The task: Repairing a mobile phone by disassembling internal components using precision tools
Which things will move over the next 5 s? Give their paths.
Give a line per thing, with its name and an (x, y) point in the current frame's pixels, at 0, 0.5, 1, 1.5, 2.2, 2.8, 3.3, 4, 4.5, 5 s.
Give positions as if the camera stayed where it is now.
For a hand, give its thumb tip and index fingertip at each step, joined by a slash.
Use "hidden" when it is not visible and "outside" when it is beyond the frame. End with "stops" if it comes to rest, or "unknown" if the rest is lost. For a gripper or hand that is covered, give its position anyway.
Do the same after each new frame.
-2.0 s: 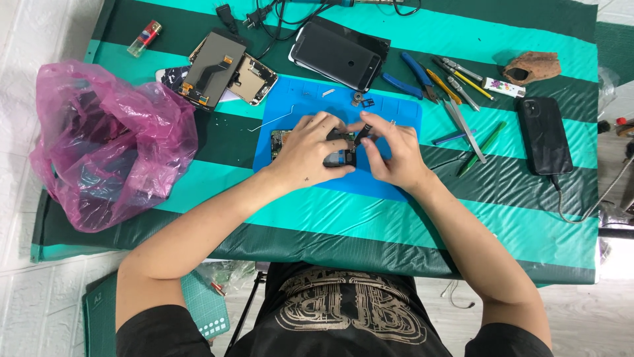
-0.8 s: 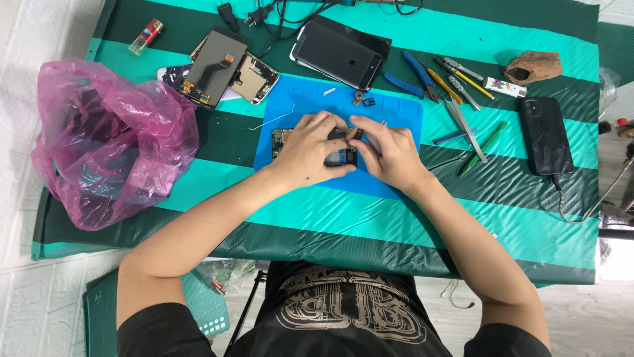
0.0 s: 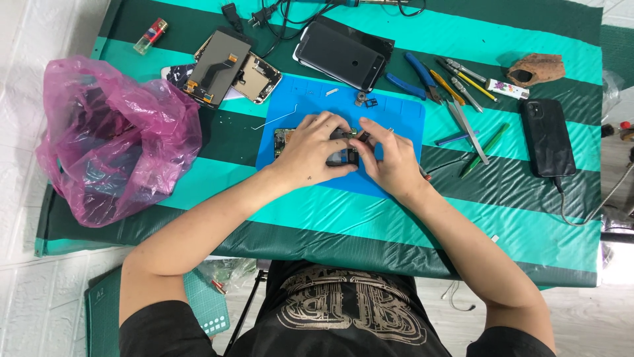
black precision screwdriver: (363, 136) (389, 126) (385, 129) (389, 129) (388, 128) (392, 127) (396, 140) (403, 125) (404, 109) (370, 104)
left hand: (353, 165)/(347, 149) (291, 89)/(299, 85) (295, 81)/(298, 91) (293, 88)/(290, 87) (300, 73)/(297, 85) (281, 89)/(293, 83) (338, 124)/(344, 128) (325, 112)/(330, 108) (297, 100)/(305, 97) (304, 106)/(309, 104)
right hand: (357, 141)/(363, 121) (376, 128)/(395, 104) (373, 133)/(389, 109) (377, 133)/(395, 108) (377, 131)/(393, 107) (380, 131)/(395, 109) (392, 135)/(408, 137) (404, 120)/(414, 117) (411, 108)/(402, 103) (372, 111)/(364, 95)

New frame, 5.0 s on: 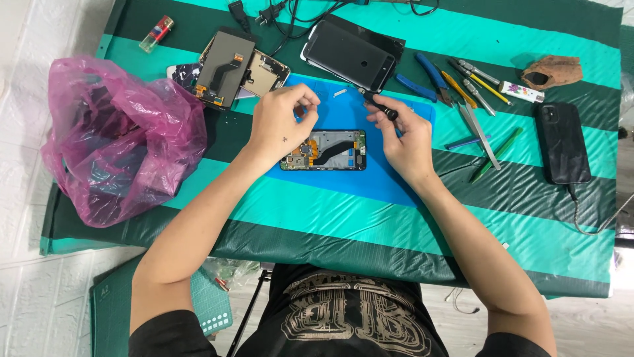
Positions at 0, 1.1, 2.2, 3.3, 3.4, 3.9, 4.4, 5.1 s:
black precision screwdriver: (379, 106) (390, 107) (396, 129) (392, 132) (392, 132) (392, 130) (392, 136) (386, 128)
left hand: (312, 107)/(317, 106) (319, 111)/(323, 110) (345, 133)/(344, 133) (344, 131)/(341, 138) (343, 131)/(341, 138) (344, 131)/(342, 138) (348, 133)/(342, 143) (362, 142)/(362, 148)
right hand: (381, 113)/(374, 97) (398, 114)/(388, 98) (420, 128)/(400, 124) (417, 131)/(398, 126) (417, 130)/(397, 126) (418, 129)/(397, 125) (409, 133)/(394, 133) (372, 138)/(412, 100)

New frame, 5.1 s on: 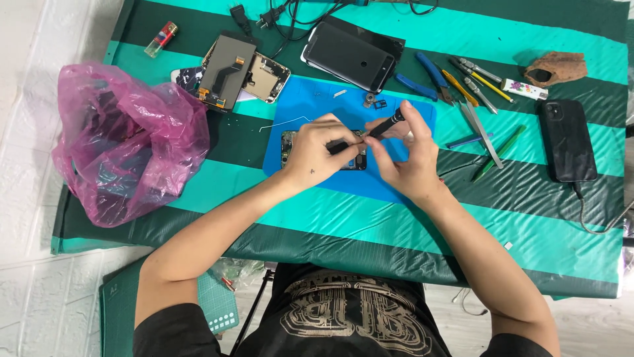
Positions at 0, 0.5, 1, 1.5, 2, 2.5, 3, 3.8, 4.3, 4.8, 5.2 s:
black precision screwdriver: (383, 127) (386, 120) (389, 108) (382, 110) (376, 114) (379, 111) (379, 113) (378, 114) (372, 112) (368, 116) (373, 113)
left hand: (360, 142)/(360, 148) (365, 148)/(363, 135) (361, 172)/(360, 124) (362, 172)/(359, 125) (362, 172)/(360, 124) (358, 173)/(357, 121) (358, 174)/(355, 124) (358, 173)/(354, 134) (356, 170)/(352, 136) stops
right hand: (369, 137)/(408, 99) (373, 131)/(410, 91) (378, 120)/(415, 82) (373, 123)/(400, 86) (373, 124)/(387, 91) (379, 117)/(390, 86) (369, 119)/(384, 96) (363, 121)/(385, 98) (367, 119)/(377, 93) (362, 122)/(369, 100) (371, 118)/(380, 94)

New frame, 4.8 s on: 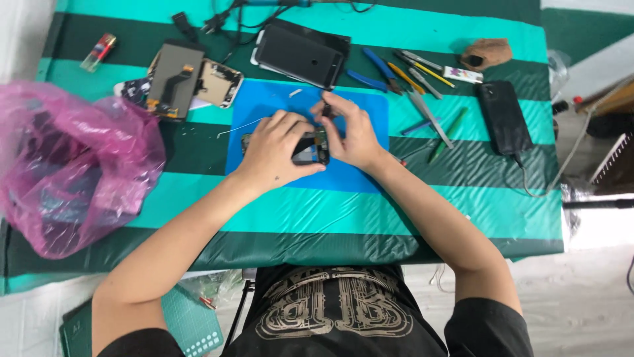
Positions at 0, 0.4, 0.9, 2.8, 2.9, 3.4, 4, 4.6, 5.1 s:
black precision screwdriver: (326, 111) (330, 108) (328, 109) (338, 148) stops

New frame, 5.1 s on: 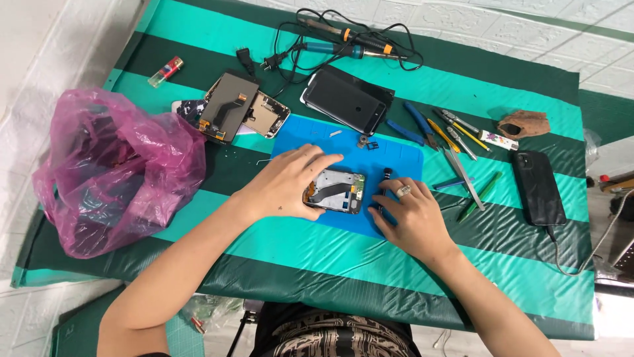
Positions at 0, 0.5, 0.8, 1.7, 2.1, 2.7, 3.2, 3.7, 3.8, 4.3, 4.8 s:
opened phone with exposed circuit board: (325, 189) (340, 189) (339, 192) (338, 195) (334, 194) (330, 190) (325, 193) (322, 187) stops
left hand: (319, 212)/(339, 160) (331, 208)/(352, 167) (330, 212)/(350, 165) (326, 220)/(345, 168) (315, 219)/(334, 156) (304, 210)/(316, 147) (289, 189)/(317, 141) (297, 168)/(318, 138) (297, 166)/(318, 138) (300, 163)/(317, 138) (298, 159)/(316, 136)
right hand: (370, 208)/(375, 201) (357, 216)/(376, 166) (360, 220)/(371, 170) (354, 224)/(364, 196) (354, 223)/(364, 197) (348, 227)/(362, 192) (349, 233)/(350, 206) (353, 230)/(344, 215) (353, 230)/(343, 217) (354, 227)/(345, 220) (356, 227)/(351, 223)

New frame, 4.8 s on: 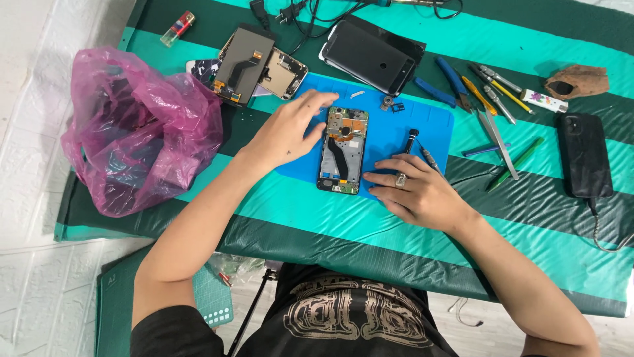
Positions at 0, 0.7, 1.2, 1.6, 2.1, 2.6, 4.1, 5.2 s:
opened phone with exposed circuit board: (343, 151) (343, 151) (343, 151) (337, 150) (352, 148) (423, 122) (412, 131) (413, 126)
phone display panel with flex cable: (243, 64) (246, 60) (254, 53) (269, 59) (273, 65) (327, 98) (343, 115) (354, 130)
left hand: (317, 122)/(336, 97) (268, 91)/(227, 49) (275, 89)/(232, 34) (250, 58)/(259, 48) (254, 64)/(293, 56) (330, 110)/(341, 100) (348, 149)/(350, 109) (360, 161)/(360, 124)
right hand: (377, 195)/(371, 191) (378, 201)/(372, 192) (364, 189)/(369, 163) (301, 187)/(337, 128) (350, 189)/(377, 124) (428, 175)/(404, 122) (386, 187)/(395, 126) (373, 179)/(417, 118)

